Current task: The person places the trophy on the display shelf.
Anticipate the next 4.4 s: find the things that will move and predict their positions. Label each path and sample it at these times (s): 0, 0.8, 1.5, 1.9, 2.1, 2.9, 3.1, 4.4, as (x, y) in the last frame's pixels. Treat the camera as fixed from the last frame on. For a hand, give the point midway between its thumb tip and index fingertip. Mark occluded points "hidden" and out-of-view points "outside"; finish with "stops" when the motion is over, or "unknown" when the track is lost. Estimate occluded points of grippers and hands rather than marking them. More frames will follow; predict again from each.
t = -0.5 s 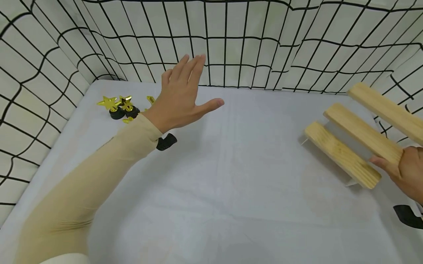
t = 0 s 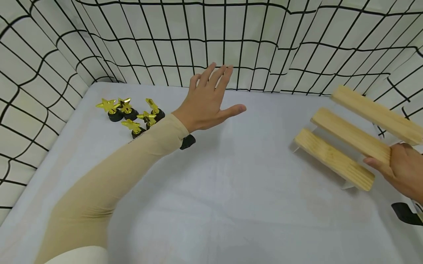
three-tier wooden display shelf: (352, 136) (330, 137) (313, 137) (306, 137) (300, 136) (267, 131) (256, 130) (229, 125)
left hand: (229, 87) (263, 104) (280, 125) (272, 130) (263, 131) (231, 131) (221, 132) (195, 129)
right hand: (365, 156) (342, 151) (327, 154) (318, 152) (310, 149) (279, 140) (269, 138) (244, 131)

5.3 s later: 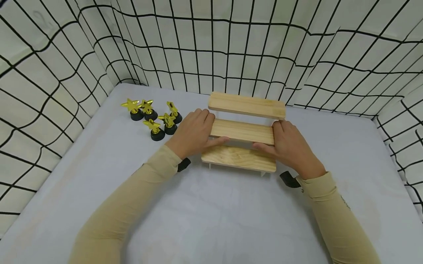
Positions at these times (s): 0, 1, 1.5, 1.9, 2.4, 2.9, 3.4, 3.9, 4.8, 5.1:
gold star trophy with black base: (134, 109) (134, 109) (134, 109) (134, 109) (134, 109) (133, 111) (133, 111) (133, 111) (128, 107) (125, 105)
left hand: (209, 132) (127, 90) (119, 92) (121, 98) (126, 103) (126, 106) (128, 109) (126, 109) (121, 105) (120, 103)

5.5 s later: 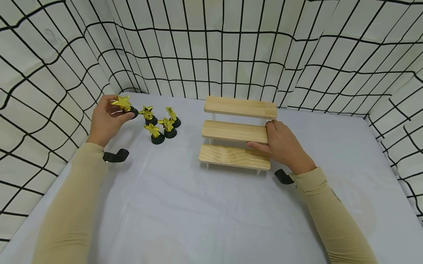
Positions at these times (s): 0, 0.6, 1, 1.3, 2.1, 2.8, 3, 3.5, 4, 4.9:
gold star trophy with black base: (126, 107) (126, 101) (138, 101) (147, 101) (171, 113) (195, 122) (201, 125) (214, 132) (231, 143) (246, 150)
left hand: (121, 106) (122, 101) (133, 101) (142, 103) (164, 114) (189, 123) (194, 126) (208, 134) (225, 143) (240, 151)

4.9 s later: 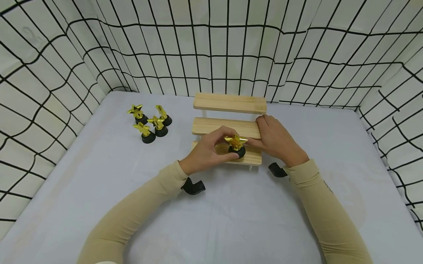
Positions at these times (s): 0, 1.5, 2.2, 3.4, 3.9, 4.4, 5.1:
gold star trophy with black base: (237, 147) (248, 151) stops
left hand: (230, 147) (242, 152) (238, 150) (176, 120) (147, 106) (127, 98) (124, 99)

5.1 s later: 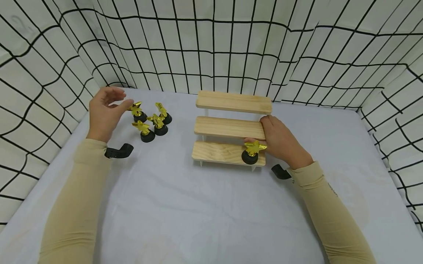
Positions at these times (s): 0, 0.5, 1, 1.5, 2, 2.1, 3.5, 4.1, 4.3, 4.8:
gold star trophy with black base: (138, 112) (138, 112) (138, 112) (138, 112) (138, 111) (138, 111) (130, 108) (123, 104) (122, 104) (120, 103)
left hand: (122, 96) (124, 102) (129, 107) (132, 111) (131, 111) (131, 111) (123, 107) (117, 104) (116, 102) (114, 101)

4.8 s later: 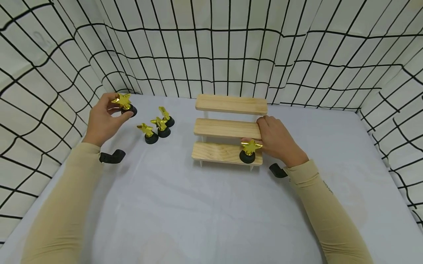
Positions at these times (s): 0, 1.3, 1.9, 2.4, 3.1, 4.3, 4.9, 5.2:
gold star trophy with black base: (126, 106) (155, 111) (174, 125) (190, 133) (200, 143) (204, 145) stops
left hand: (121, 105) (149, 113) (168, 127) (184, 136) (194, 145) (198, 146) stops

